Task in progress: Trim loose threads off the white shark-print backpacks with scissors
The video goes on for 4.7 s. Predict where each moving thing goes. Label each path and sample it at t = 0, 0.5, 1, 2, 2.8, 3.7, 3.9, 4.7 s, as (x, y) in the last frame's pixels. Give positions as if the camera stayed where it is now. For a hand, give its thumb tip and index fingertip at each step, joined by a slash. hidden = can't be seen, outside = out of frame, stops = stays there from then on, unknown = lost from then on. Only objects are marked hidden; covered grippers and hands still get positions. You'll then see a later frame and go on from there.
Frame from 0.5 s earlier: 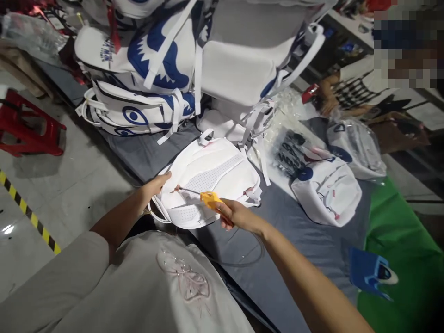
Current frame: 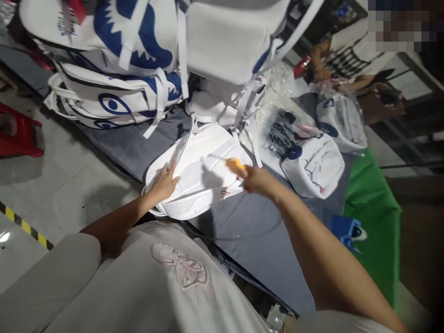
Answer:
white shark-print backpack: (198, 171) (201, 176) (210, 178) (207, 174) (213, 177) (217, 178) (217, 178) (211, 171)
orange air blow gun: (237, 167) (262, 229) (281, 194) (202, 240) (213, 225) (208, 260) (202, 258) (179, 250)
left hand: (180, 180)/(178, 169) (195, 193)/(195, 192) (206, 199)/(204, 188) (170, 171)/(171, 176) (179, 170)/(187, 181) (189, 171)/(197, 181) (191, 178)/(194, 184) (172, 216)/(176, 207)
right hand: (231, 176)/(234, 181) (272, 225)/(266, 233) (277, 201)/(272, 205) (198, 247)/(203, 247) (209, 229)/(214, 231) (203, 265)/(200, 263) unknown

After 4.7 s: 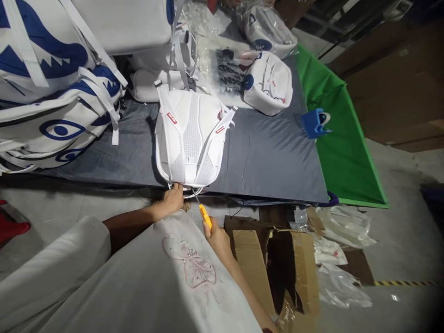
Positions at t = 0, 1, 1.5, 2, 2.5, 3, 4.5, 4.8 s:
white shark-print backpack: (191, 139) (195, 140) (219, 128) (252, 167) (274, 177) (277, 178) (254, 159) (245, 158)
orange air blow gun: (205, 216) (230, 203) (240, 202) (258, 237) (308, 242) hidden hidden (245, 198)
left hand: (183, 195)/(182, 186) (165, 162)/(171, 167) (223, 159)/(211, 157) (217, 209)/(232, 188) (284, 158)/(268, 156) (297, 171)/(270, 167) (261, 138)/(248, 148) (257, 136)/(245, 145)
right hand: (205, 223)/(207, 220) (233, 213)/(233, 212) (244, 210)/(238, 207) (261, 240)/(252, 244) (311, 246)/(298, 259) (240, 169)/(241, 184) (255, 166)/(257, 169) (242, 201)/(244, 201)

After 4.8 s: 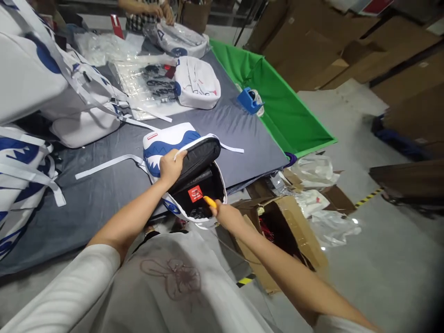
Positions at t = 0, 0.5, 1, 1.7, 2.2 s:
white shark-print backpack: (184, 174) (189, 171) (195, 163) (187, 161) hidden
orange air blow gun: (210, 203) (191, 189) (196, 183) (211, 166) (212, 173)
left hand: (184, 151)/(179, 162) (180, 153)/(174, 164) (214, 144)/(202, 146) (191, 200)/(188, 199) unknown
right hand: (207, 208)/(212, 205) (195, 190)/(200, 187) (198, 183)/(201, 182) (204, 163)/(218, 168) (211, 174)/(223, 175)

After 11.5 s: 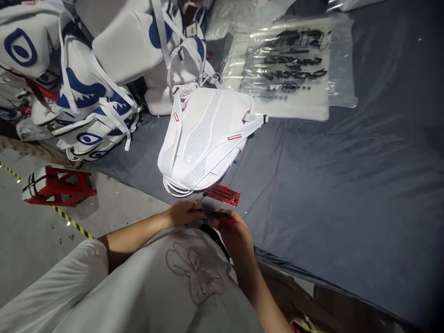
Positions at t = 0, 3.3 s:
white shark-print backpack: (203, 139) (303, 174)
right hand: (229, 219)/(223, 212) (275, 239)/(277, 233)

